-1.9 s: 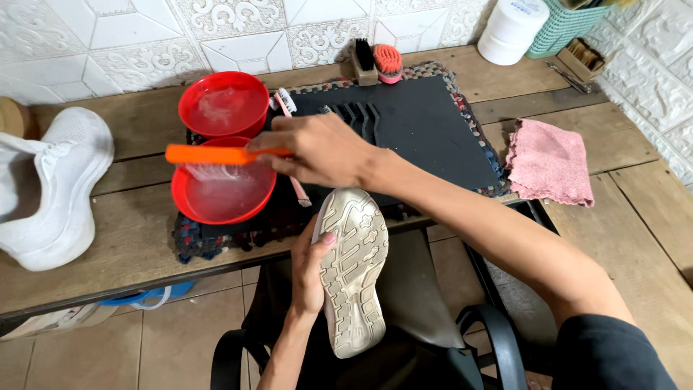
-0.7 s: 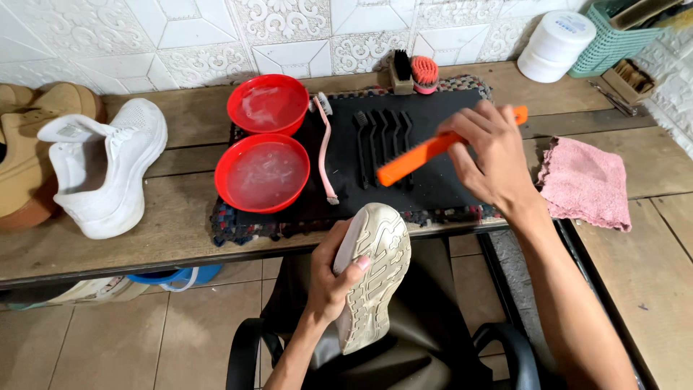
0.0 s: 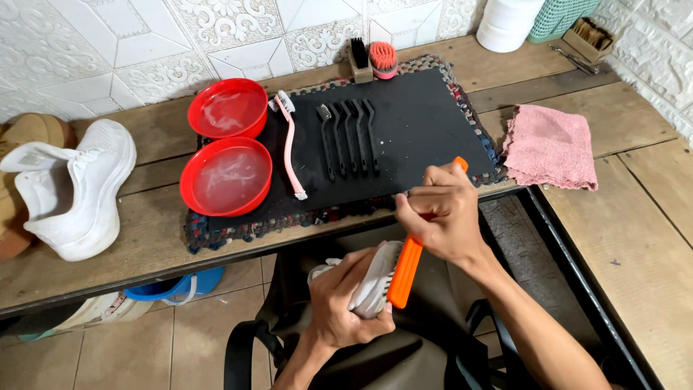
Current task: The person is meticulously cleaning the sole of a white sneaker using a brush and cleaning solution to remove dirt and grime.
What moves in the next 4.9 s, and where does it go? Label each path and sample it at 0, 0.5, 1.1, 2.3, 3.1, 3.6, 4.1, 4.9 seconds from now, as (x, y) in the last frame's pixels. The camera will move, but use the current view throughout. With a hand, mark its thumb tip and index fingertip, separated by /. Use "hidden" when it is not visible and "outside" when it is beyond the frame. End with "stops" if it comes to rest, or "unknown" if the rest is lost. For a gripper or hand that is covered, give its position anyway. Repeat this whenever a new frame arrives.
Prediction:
white sneaker with dirty sole: (366, 282) (364, 278) (355, 280) (344, 272) (347, 275) (340, 272) (341, 267) (337, 273)
long orange scrub brush: (420, 230) (428, 231) (433, 242) (434, 213) (416, 227) (424, 220) (418, 211) (408, 234)
left hand: (390, 305)/(384, 250) (384, 305)/(388, 261) (376, 297)/(367, 261) (362, 285)/(356, 257) (368, 292)/(360, 258) (353, 289)/(357, 259) (350, 280)/(348, 253) (355, 281)/(347, 262)
right hand: (399, 192)/(438, 224) (416, 201)/(429, 232) (405, 227)/(446, 255) (431, 188)/(457, 215) (405, 194)/(433, 235) (416, 192)/(434, 232) (413, 185)/(421, 221) (405, 198)/(426, 244)

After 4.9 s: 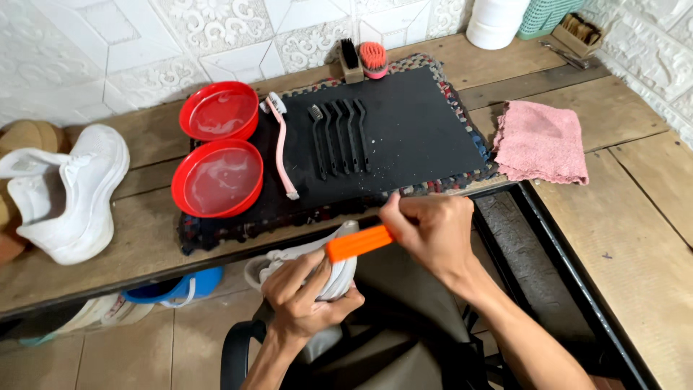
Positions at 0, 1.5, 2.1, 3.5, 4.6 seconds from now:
white sneaker with dirty sole: (327, 271) (331, 275) (334, 270) (341, 268) (349, 283)
long orange scrub brush: (396, 231) (386, 207) (399, 207) (388, 213) (395, 171)
left hand: (345, 279)/(336, 260) (348, 289)/(348, 260) (348, 280)/(335, 257) (352, 274)/(333, 281) (339, 286)/(348, 268)
right hand: (393, 195)/(415, 240) (365, 175)/(408, 202) (387, 173)/(419, 218) (385, 173)/(417, 216) (371, 144)/(411, 169)

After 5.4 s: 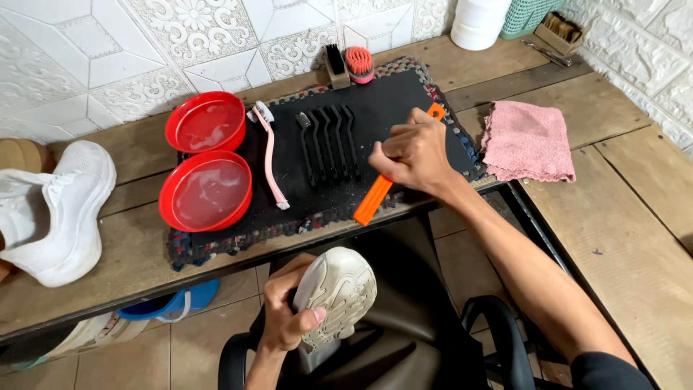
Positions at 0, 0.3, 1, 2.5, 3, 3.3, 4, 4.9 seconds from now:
white sneaker with dirty sole: (336, 298) (329, 292) (338, 274) (345, 287) (330, 281) (343, 288) (329, 294) (314, 291)
long orange scrub brush: (395, 165) (402, 163) (425, 128) (425, 128) (425, 128) (425, 128) (327, 89) (204, 157)
pink cloth: (527, 142) (527, 142) (527, 142) (367, 184) (423, 238) (546, 140) (548, 146) (548, 146)
left hand: (322, 312)/(330, 287) (316, 307)/(320, 286) (322, 274)/(327, 253) (335, 277)/(341, 251) (308, 256)/(321, 232) (318, 250)/(333, 226) (299, 256)/(317, 253) (281, 253)/(287, 271)
right hand: (379, 141)/(409, 164) (387, 136)/(406, 171) (548, 119)/(592, 111) (366, 232)/(357, 203) (451, 198)/(457, 229) (564, 103)/(614, 84) (342, 92)/(344, 79) (219, 161)/(216, 150)

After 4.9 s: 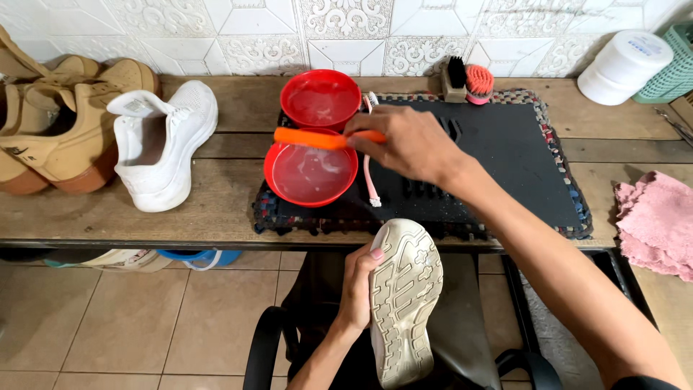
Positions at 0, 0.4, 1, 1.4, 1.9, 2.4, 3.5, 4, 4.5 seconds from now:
white sneaker with dirty sole: (403, 300) (405, 305) (407, 292) (425, 300) (452, 309) (453, 312) (448, 308) stops
long orange scrub brush: (352, 139) (355, 143) (401, 130) (519, 196) (538, 213) (537, 212) (553, 201) (521, 216) (497, 244)
left hand: (379, 251)/(378, 270) (376, 239)/(375, 272) (379, 230)/(377, 267) (417, 245)/(422, 275) (448, 263)/(429, 293) (449, 268)/(428, 296) (435, 252)/(442, 284) (435, 246)/(447, 276) (434, 244)/(444, 276)
right hand: (350, 144)/(347, 131) (354, 152)/(351, 142) (404, 140)/(399, 128) (486, 166)/(514, 199) (516, 182)/(533, 210) (512, 181)/(526, 207) (529, 164)/(543, 202) (496, 179)/(512, 207) (474, 206)/(491, 240)

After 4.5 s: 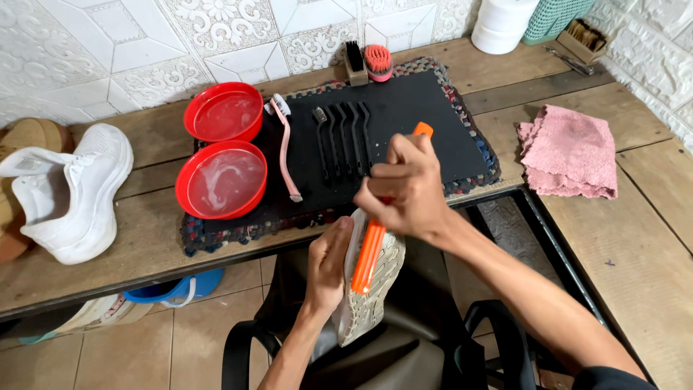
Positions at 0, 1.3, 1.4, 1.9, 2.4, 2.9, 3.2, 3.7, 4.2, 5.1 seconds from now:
long orange scrub brush: (384, 209) (404, 169) (382, 214) (394, 191) (415, 158) (402, 175) (399, 173) (375, 219) (372, 229) (417, 161)
left hand: (347, 224)/(364, 250) (342, 229)/(363, 246) (341, 231)/(368, 248) (343, 222)/(361, 250) (337, 224)/(352, 251) (338, 221)/(354, 246) (341, 223)/(359, 252) (346, 219)/(362, 258) (341, 217)/(358, 253) (328, 214)/(351, 239)
right hand: (367, 179)/(392, 206) (397, 138)/(416, 164) (361, 185)/(387, 215) (381, 157)/(403, 182) (402, 129)/(427, 158) (392, 146)/(413, 169) (384, 143)/(406, 165) (356, 188)/(382, 217) (354, 198)/(380, 223) (412, 127)/(432, 166)

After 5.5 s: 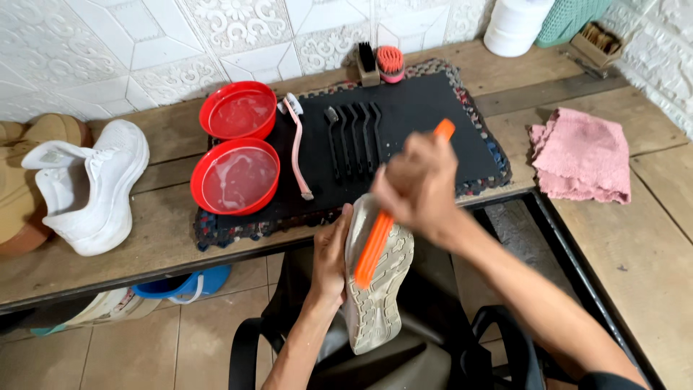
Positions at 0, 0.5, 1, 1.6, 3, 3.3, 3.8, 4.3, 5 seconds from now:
white sneaker with dirty sole: (376, 274) (366, 269) (354, 261) (347, 252) (351, 258) (353, 259) (364, 263) (382, 265) (383, 275)
long orange scrub brush: (396, 203) (394, 117) (286, 78) (269, 103) (268, 146) (273, 129) (374, 173) (396, 180) (389, 209)
left hand: (347, 215)/(360, 245) (335, 212)/(351, 243) (323, 202)/(341, 224) (319, 200)/(333, 224) (324, 199)/(332, 228) (327, 198)/(343, 217) (338, 199)/(353, 225) (354, 200)/(368, 232) (357, 196)/(374, 231)
right hand: (385, 165)/(409, 196) (377, 86)/(400, 120) (274, 88)/(268, 74) (255, 106)/(254, 101) (268, 155)/(254, 139) (274, 140)/(266, 125) (346, 153)/(379, 177) (383, 151)/(406, 174) (364, 187)/(394, 213)

